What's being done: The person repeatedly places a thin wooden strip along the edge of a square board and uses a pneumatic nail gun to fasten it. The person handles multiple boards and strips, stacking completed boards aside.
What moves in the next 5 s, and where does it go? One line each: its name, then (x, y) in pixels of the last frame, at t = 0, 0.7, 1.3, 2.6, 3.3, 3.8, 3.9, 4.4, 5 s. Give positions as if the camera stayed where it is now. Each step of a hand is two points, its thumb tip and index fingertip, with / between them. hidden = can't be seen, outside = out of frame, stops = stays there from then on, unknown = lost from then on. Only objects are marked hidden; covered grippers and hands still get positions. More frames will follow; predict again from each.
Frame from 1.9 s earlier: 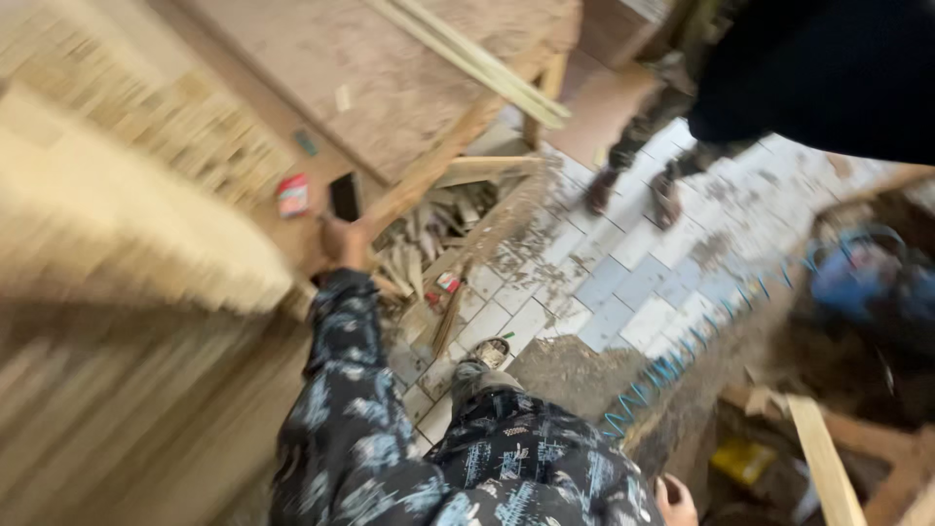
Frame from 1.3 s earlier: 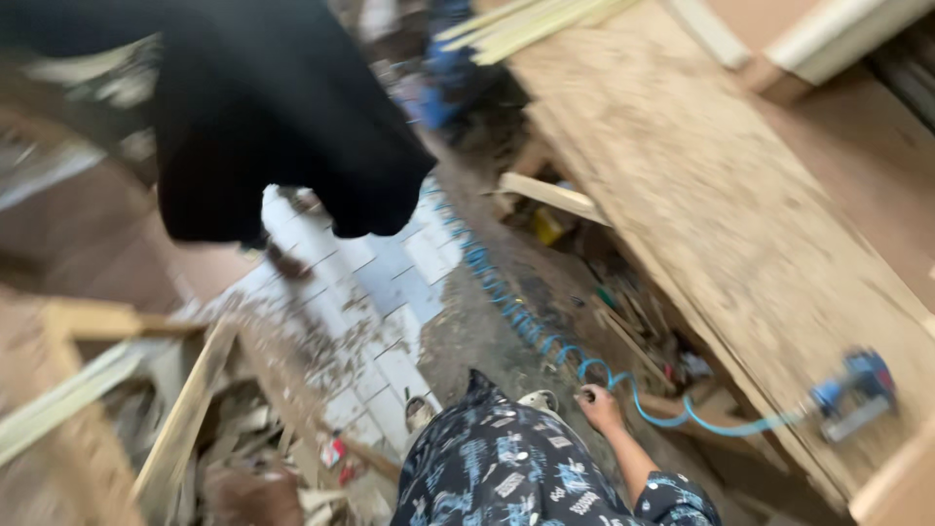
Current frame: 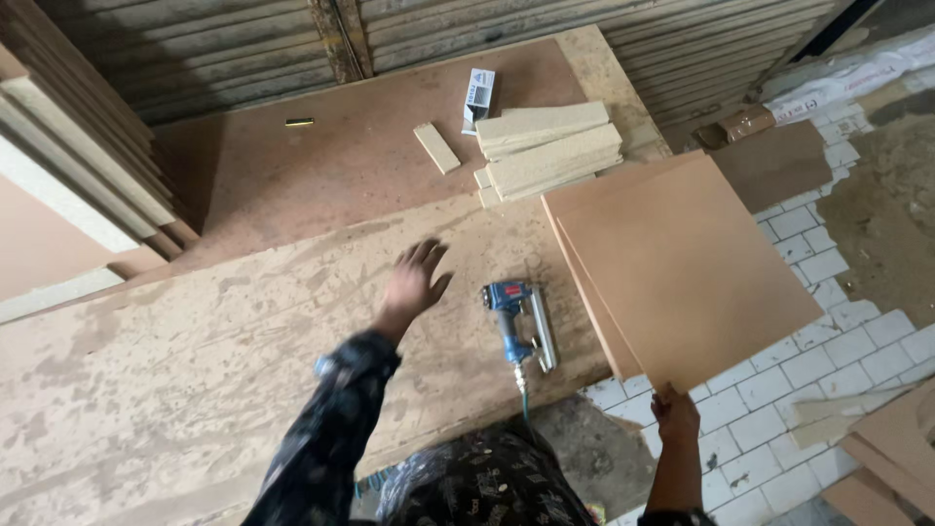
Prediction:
square brown board: (687, 270) (701, 263) (342, 274) (361, 268) (347, 262) stops
pale wooden strip: (555, 158) (486, 204) hidden hidden (358, 361) (360, 361) (359, 361) (358, 360) hidden
left hand: (450, 276)/(444, 248) (434, 242)/(431, 215) (291, 418)/(296, 411) (307, 389)/(291, 364) (304, 384)/(272, 359) (301, 385)/(276, 369) (301, 383)/(274, 367) (302, 381)/(277, 371) (310, 384)/(291, 366)
right hand: (668, 375)/(669, 381) (739, 384)/(719, 384) (473, 297)/(473, 303) (456, 345)/(465, 314) (450, 345)/(456, 315) (449, 345)/(457, 318) (448, 345)/(454, 318) (446, 343)/(453, 320) (459, 336)/(478, 309)

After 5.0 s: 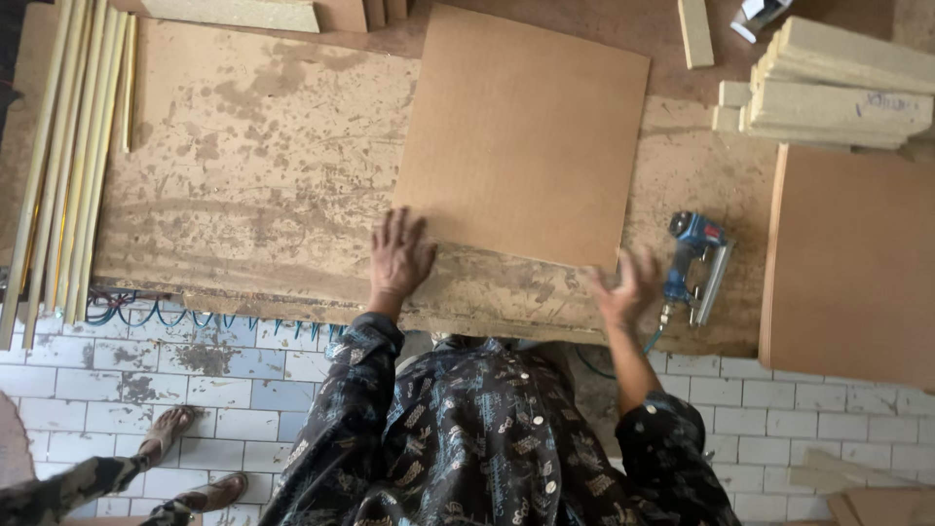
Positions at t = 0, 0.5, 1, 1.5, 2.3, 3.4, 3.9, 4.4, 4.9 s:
square brown board: (522, 137) (508, 138) (512, 140) (509, 148) (508, 145) (502, 141) (526, 189) (526, 145) (528, 152)
blue pneumatic nail gun: (697, 260) (684, 256) (581, 274) (535, 265) (594, 257) (704, 272) stops
pale wooden strip with purple writing: (844, 108) (844, 108) (844, 108) (844, 108) (844, 108) (862, 126) (722, 282) (532, 268) (534, 273)
left hand: (434, 242)/(421, 215) (466, 262)/(466, 238) (467, 263)/(469, 239) (468, 265)/(470, 242) (469, 265)/(464, 239) (589, 261)/(595, 275) (494, 338)/(496, 353) (413, 241)/(418, 239) (427, 256)/(412, 234)
right hand: (593, 264)/(629, 248) (653, 269)/(708, 258) (568, 289)/(574, 286) (532, 283)/(549, 280) (596, 281)/(609, 267) (818, 145)/(844, 94) (703, 298)/(696, 276) (520, 299)/(522, 263) (604, 280)/(636, 247)

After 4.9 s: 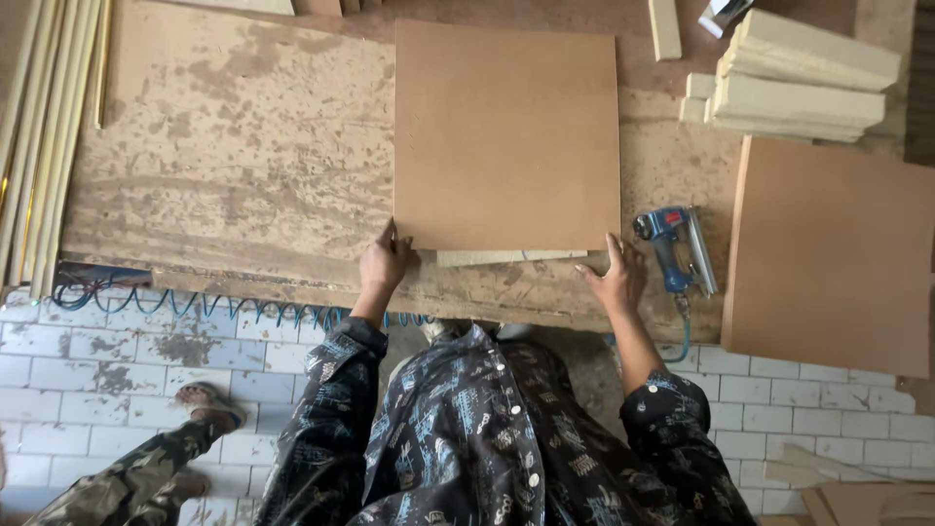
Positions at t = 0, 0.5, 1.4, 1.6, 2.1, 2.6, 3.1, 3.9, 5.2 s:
square brown board: (507, 139) (504, 136) (508, 142) (508, 142) (499, 139) (498, 156) (496, 150) (496, 144) (474, 151)
blue pneumatic nail gun: (675, 247) (675, 247) (675, 247) (675, 247) (633, 249) (513, 260) (550, 266) (680, 225) (680, 225)
pale wooden strip: (801, 102) (801, 102) (801, 102) (801, 102) (801, 102) (801, 102) (801, 102) (801, 102) (813, 121)
left hand: (407, 239)/(392, 217) (435, 262)/(404, 228) (428, 257)/(405, 235) (425, 257)/(397, 231) (472, 269)/(448, 237) (472, 274)/(449, 242) (473, 274)/(449, 242) (538, 279)/(539, 275) (426, 264)/(378, 208)
right hand: (578, 265)/(609, 233) (585, 260)/(605, 240) (579, 271)/(604, 253) (635, 282)/(662, 254) (619, 278)/(633, 263) (526, 282)/(529, 264) (564, 289)/(565, 266) (563, 244)/(594, 214) (787, 140)/(799, 101)

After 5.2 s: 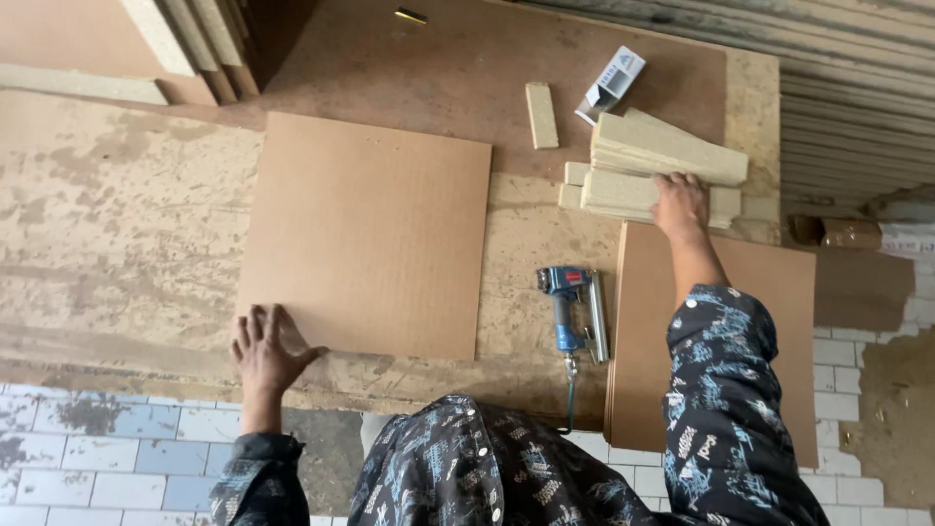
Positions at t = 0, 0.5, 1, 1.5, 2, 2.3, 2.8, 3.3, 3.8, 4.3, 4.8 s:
square brown board: (368, 237) (359, 237) (381, 219) (414, 226) (403, 219) (382, 231) (392, 238) (396, 238) (398, 235) (399, 234) (394, 245)
pale wooden strip: (662, 196) (386, 392) (339, 374) (339, 374) (339, 374) (339, 374) (339, 388) hidden hidden hidden hidden
left hand: (323, 352)/(269, 301) (317, 365)/(286, 317) (296, 357)/(266, 325) (335, 355)/(298, 331) (314, 324)/(294, 311) (302, 367)/(274, 336) (312, 373)/(286, 346) (312, 370)/(288, 345) (318, 366)/(290, 342) (317, 367)/(291, 341) (375, 389)/(371, 359)
right hand: (655, 208)/(658, 174) (394, 402)/(386, 369) (476, 344)/(484, 311) (515, 317)/(531, 289) (496, 301)/(510, 277) (485, 347)/(486, 316) (476, 359)/(490, 335) (477, 356)/(486, 340) (477, 355)/(489, 340) (477, 357)/(489, 343) (563, 317)/(597, 288)

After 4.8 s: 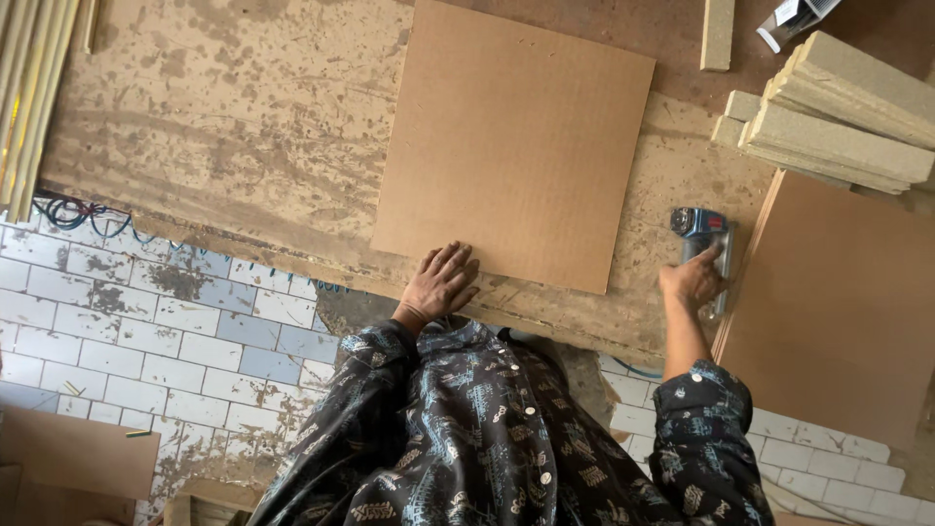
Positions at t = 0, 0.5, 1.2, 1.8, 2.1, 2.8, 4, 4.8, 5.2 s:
square brown board: (514, 146) (512, 152) (515, 144) (492, 160) (493, 152) (468, 148) (494, 101) (488, 133) (484, 128)
blue pneumatic nail gun: (703, 248) (505, 272) (550, 277) (681, 266) (693, 258) stops
pale wooden strip: (843, 143) (843, 143) (843, 143) (843, 143) (843, 143) (843, 143) (843, 143) (483, 262) hidden
left hand: (475, 288)/(476, 259) (470, 293)/(471, 268) (469, 286)/(471, 261) (496, 300)/(502, 299) (521, 286)/(519, 284) (377, 223)/(371, 224) (356, 181)/(348, 166) (393, 256)/(365, 221) (393, 249)/(364, 226)
right hand: (673, 263)/(723, 241) (513, 296)/(522, 286) (559, 299)/(569, 281) (629, 276)/(668, 250) (563, 267)/(588, 257) (663, 233)/(668, 228) (530, 237)/(555, 212) (551, 279)/(572, 256) (554, 272)/(573, 258)

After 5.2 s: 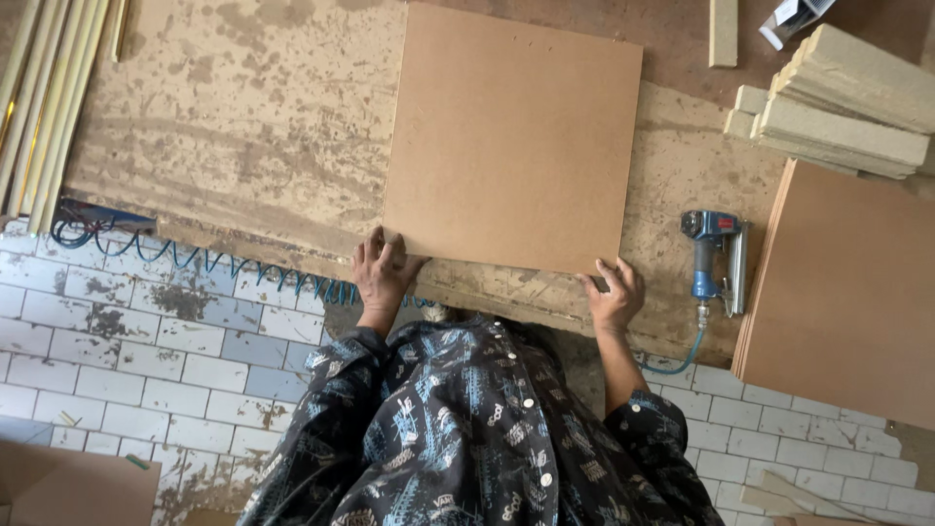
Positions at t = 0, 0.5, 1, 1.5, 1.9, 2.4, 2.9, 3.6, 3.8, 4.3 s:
square brown board: (513, 140) (511, 144) (501, 150) (499, 156) (498, 154) (506, 158) (484, 163) (186, 46) outside outside
blue pneumatic nail gun: (713, 254) (713, 257) (546, 275) (545, 282) (553, 284) (683, 261) (688, 245) stops
left hand: (426, 259)/(397, 238) (476, 272)/(462, 225) (487, 279)/(475, 234) (486, 283)/(476, 236) (489, 279)/(477, 232) (491, 283)/(476, 243) (475, 267)/(482, 270) (174, 105)/(183, 102) outside outside
right hand: (581, 279)/(600, 264) (677, 276)/(725, 247) (546, 302)/(550, 297) (550, 307)/(558, 297) (560, 302)/(565, 291) (667, 275)/(700, 257) (566, 259)/(585, 239) (518, 258)/(514, 242) (518, 255)/(516, 243) (626, 274)/(648, 266)

